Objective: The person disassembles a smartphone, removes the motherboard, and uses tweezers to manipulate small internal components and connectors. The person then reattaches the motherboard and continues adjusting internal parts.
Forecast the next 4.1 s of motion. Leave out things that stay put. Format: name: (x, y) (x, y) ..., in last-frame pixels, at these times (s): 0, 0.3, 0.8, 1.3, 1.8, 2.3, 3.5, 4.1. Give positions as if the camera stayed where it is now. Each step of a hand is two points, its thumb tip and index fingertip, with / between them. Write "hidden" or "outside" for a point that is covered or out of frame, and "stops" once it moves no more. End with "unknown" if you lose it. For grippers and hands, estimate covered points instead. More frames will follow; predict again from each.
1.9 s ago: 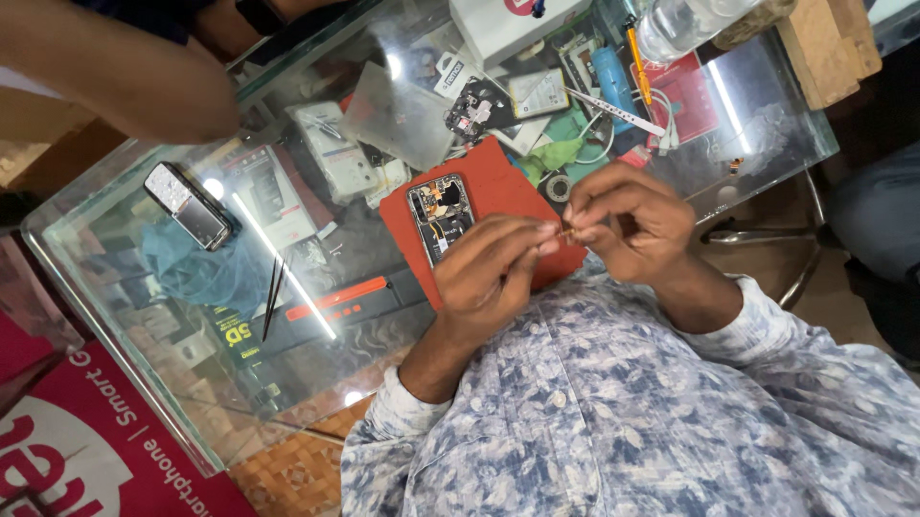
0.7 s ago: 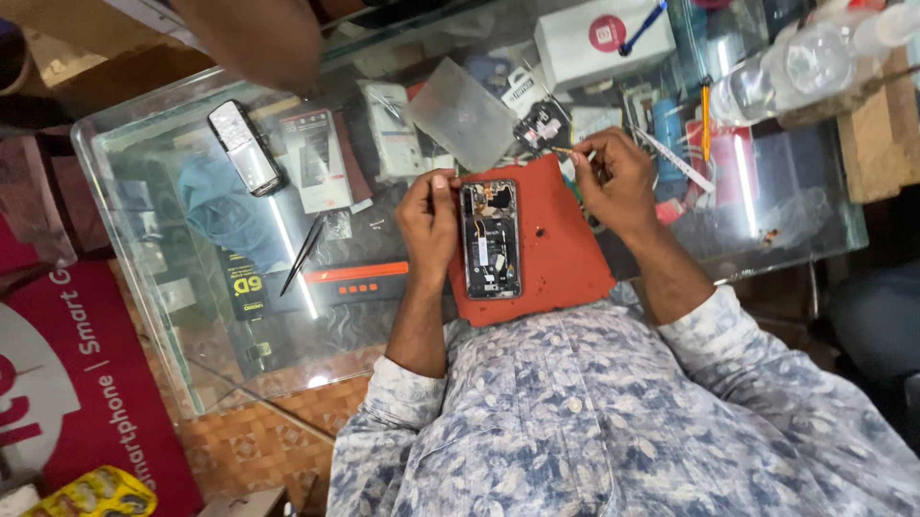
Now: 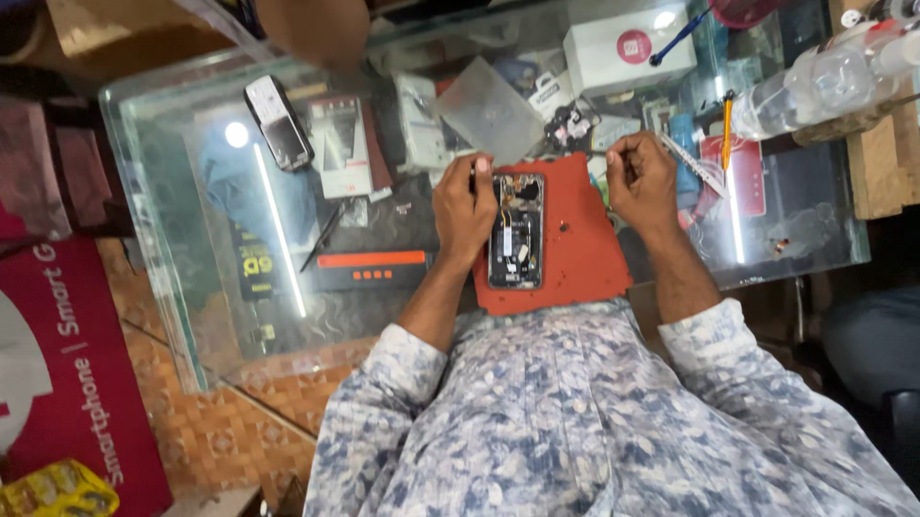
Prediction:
small thin stick: (607, 155) (600, 157) (598, 161) (597, 161) (594, 163) (594, 154) (573, 181) (648, 177)
left hand: (482, 159)/(487, 157) (482, 161)/(487, 158) (486, 165)/(489, 163) (495, 171)/(491, 162) (512, 180)/(494, 164) (501, 175)/(495, 158) (503, 186)/(493, 168) (556, 245)/(473, 194)
right hand: (610, 151)/(616, 152) (608, 151)/(614, 153) (605, 154)/(610, 155) (605, 156)/(611, 156) (601, 159)/(608, 157) (601, 155)/(608, 153) (583, 180)/(586, 173) (668, 164)/(677, 147)

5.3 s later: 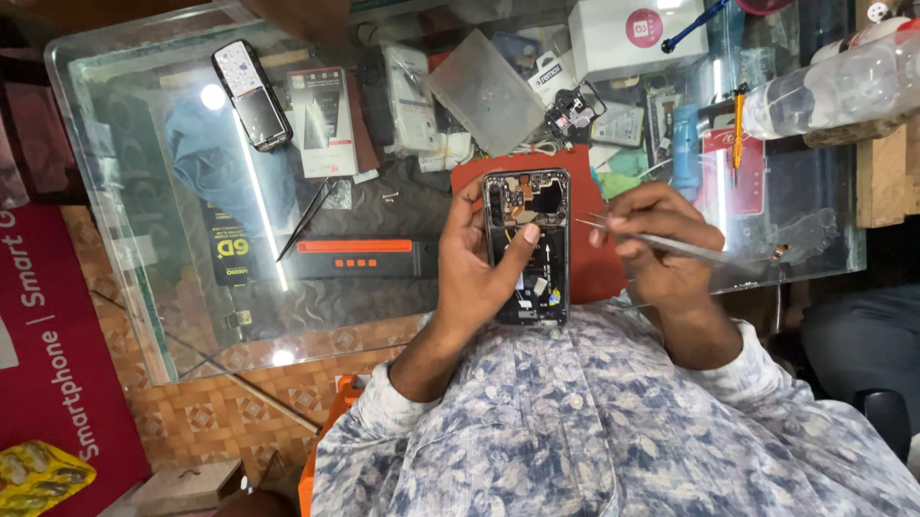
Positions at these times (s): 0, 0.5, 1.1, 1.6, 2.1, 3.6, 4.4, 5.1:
opened black smartphone: (528, 247) (540, 264) (542, 265) (544, 261) (547, 267) (569, 265) (559, 277) (556, 286)
silver perforated tweezers: (673, 244) (698, 235) (700, 243) (693, 258) (711, 224) (655, 233) (638, 247) (618, 254)
left hand: (532, 228)/(501, 178) (544, 239)/(528, 195) (548, 245)/(531, 197) (553, 245)/(532, 194) (556, 249)/(540, 202) (585, 259)/(579, 220) (572, 251)/(562, 204) (564, 251)/(560, 212)
right hand: (620, 245)/(611, 217) (640, 230)/(658, 209) (636, 236)/(655, 214) (624, 239)/(648, 221) (660, 219)/(667, 208) (603, 232)/(608, 220) (588, 227)/(600, 206) (580, 241)/(583, 218)

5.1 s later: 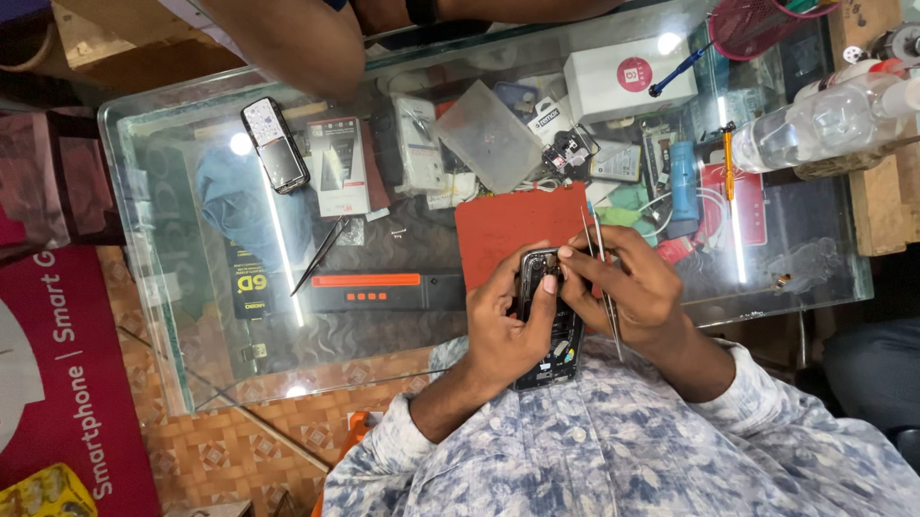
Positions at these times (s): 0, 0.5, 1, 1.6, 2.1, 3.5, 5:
silver perforated tweezers: (604, 283) (616, 278) (616, 279) (635, 274) (633, 272) (604, 287) (634, 275)
left hand: (551, 281)/(546, 245) (556, 283)/(550, 243) (555, 283)/(551, 244) (562, 282)/(557, 247) (563, 276)/(560, 260) (545, 280)/(543, 246) (556, 292)/(556, 261)
right hand: (566, 271)/(566, 250) (570, 264)/(574, 245) (575, 271)/(578, 256) (577, 264)/(587, 248) (580, 271)/(583, 254) (566, 275)/(567, 257) (582, 277)/(572, 263)

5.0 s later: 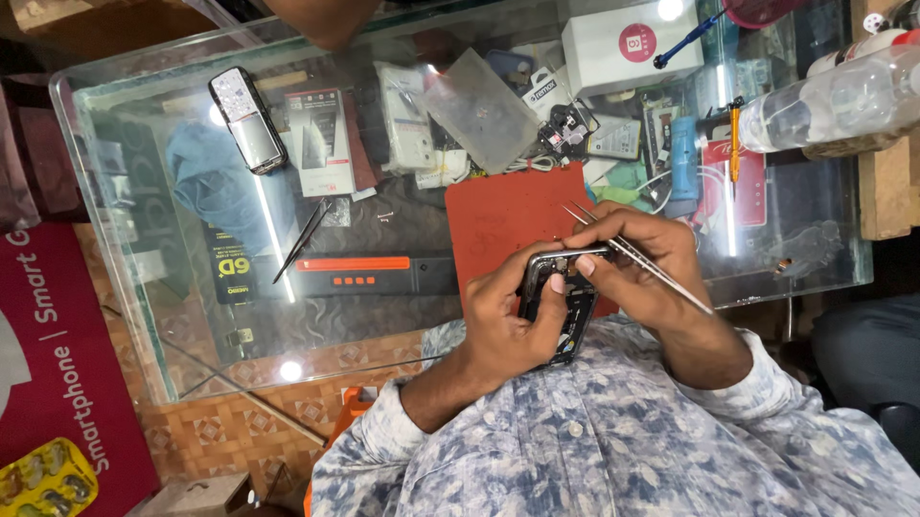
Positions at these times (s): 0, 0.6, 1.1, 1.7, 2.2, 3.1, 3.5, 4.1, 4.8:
opened black smartphone: (559, 306) (563, 309) (551, 295) (542, 304) (534, 309) stops
silver perforated tweezers: (640, 258) (645, 261) (644, 245) (681, 263) (680, 285) (658, 294) (645, 303) (650, 300) (669, 280)
left hand: (557, 277)/(557, 244) (562, 280)/(561, 247) (543, 256)/(544, 227) (540, 267)/(528, 218) (526, 253)/(530, 238) (523, 248)/(521, 228) (511, 238)/(519, 225) (509, 240)/(520, 228) (514, 247)/(531, 237)
right hand: (585, 260)/(574, 245) (583, 262)/(584, 258) (609, 234)/(591, 205) (635, 252)/(633, 223) (626, 274)/(626, 252) (601, 284)/(610, 270) (596, 288)/(606, 277) (599, 284)/(610, 274) (611, 281)/(621, 273)

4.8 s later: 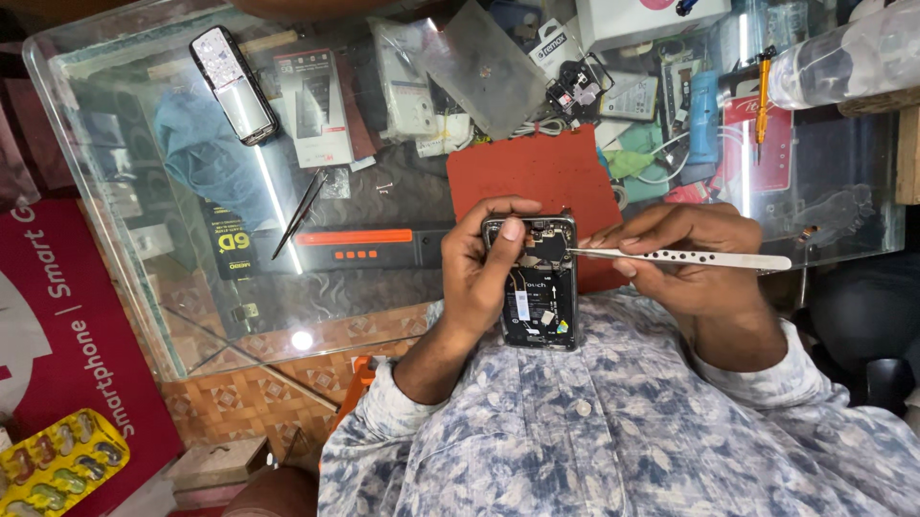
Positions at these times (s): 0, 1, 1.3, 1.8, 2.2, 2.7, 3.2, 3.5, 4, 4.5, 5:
opened black smartphone: (533, 281) (531, 288) (533, 289) (536, 282) (548, 273) (558, 273) (561, 277) (559, 270) (551, 262) (523, 244) (484, 241)
silver perforated tweezers: (681, 257) (678, 276) (679, 280) (722, 244) (640, 243) (647, 234) (648, 237) (647, 237) (640, 229) (682, 211) (651, 202)
left hand: (514, 223)/(532, 212) (511, 245)/(522, 226) (522, 242)/(521, 236) (533, 239)/(531, 223) (546, 250)/(543, 212) (537, 247)/(551, 211) (533, 239)/(556, 211) (539, 239)/(548, 200) (507, 225)/(539, 204) (495, 206)/(514, 193) (447, 198)/(458, 180)
right hand: (618, 258)/(630, 250) (616, 277)/(628, 266) (616, 276)/(630, 265) (702, 237)/(656, 197) (583, 237)/(590, 222) (595, 233)/(601, 220) (596, 236)/(603, 224) (592, 230)/(601, 217) (587, 220)/(591, 205) (649, 176)/(621, 158) (623, 187)/(623, 159)

